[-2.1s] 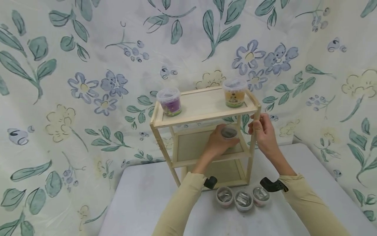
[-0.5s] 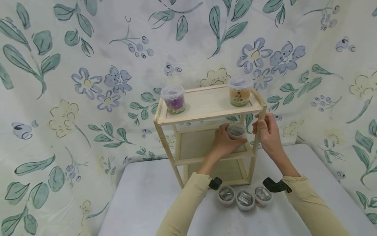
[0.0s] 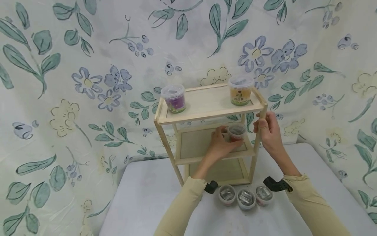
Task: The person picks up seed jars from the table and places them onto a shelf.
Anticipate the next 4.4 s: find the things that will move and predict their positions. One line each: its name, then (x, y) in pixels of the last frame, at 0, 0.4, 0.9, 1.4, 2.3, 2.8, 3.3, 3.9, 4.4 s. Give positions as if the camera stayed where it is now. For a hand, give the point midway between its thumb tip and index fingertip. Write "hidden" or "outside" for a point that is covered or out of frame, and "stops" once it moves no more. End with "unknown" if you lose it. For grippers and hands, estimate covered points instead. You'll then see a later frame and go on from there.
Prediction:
left hand: (223, 133) (220, 136) (212, 142) (206, 151) (207, 175) (212, 184) (218, 192) stops

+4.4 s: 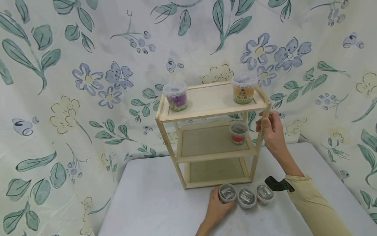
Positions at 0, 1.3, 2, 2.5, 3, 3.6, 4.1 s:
small clear seed jar with red label: (227, 193) (222, 199) (210, 180) (194, 156) (190, 145) (188, 138) (188, 138)
left hand: (219, 192) (214, 196) (204, 179) (189, 158) (184, 146) (179, 136) (179, 137)

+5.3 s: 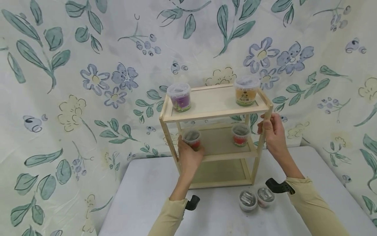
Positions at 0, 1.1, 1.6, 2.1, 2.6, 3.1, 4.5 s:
left hand: (181, 141) (190, 154) (208, 170) (218, 181) (228, 191) (237, 195) (239, 197)

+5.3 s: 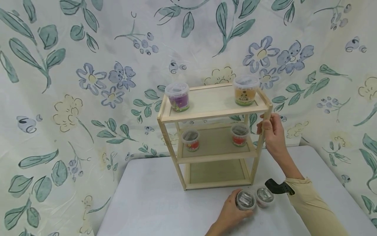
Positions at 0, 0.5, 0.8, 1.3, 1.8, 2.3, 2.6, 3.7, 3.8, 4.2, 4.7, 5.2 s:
small clear seed jar with pale green label: (246, 201) (243, 202) (241, 203) (231, 192) (229, 173) (233, 167) (234, 166) stops
left hand: (237, 198) (235, 200) (233, 200) (222, 189) (220, 169) (224, 162) (224, 161) (226, 160) (226, 160) (227, 160) (226, 162) (222, 164)

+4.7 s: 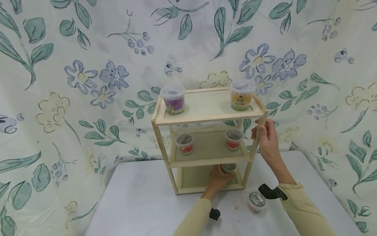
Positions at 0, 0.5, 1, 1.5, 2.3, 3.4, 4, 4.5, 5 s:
small clear seed jar with pinkish label: (256, 202) (256, 202) (256, 202) (256, 202) (256, 202) (257, 200) (257, 199) (255, 203) (247, 206)
left hand: (219, 165) (215, 168) (214, 170) (218, 175) (239, 191) (250, 197) (250, 197) (249, 201) (240, 203)

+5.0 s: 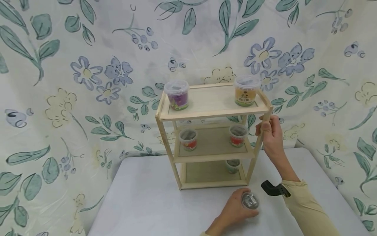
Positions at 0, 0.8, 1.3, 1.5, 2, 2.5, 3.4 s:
small clear seed jar with pinkish label: (250, 202) (206, 172) (193, 165) stops
left hand: (243, 199) (199, 168) (185, 159) (186, 160) (185, 161) (185, 161) (185, 165)

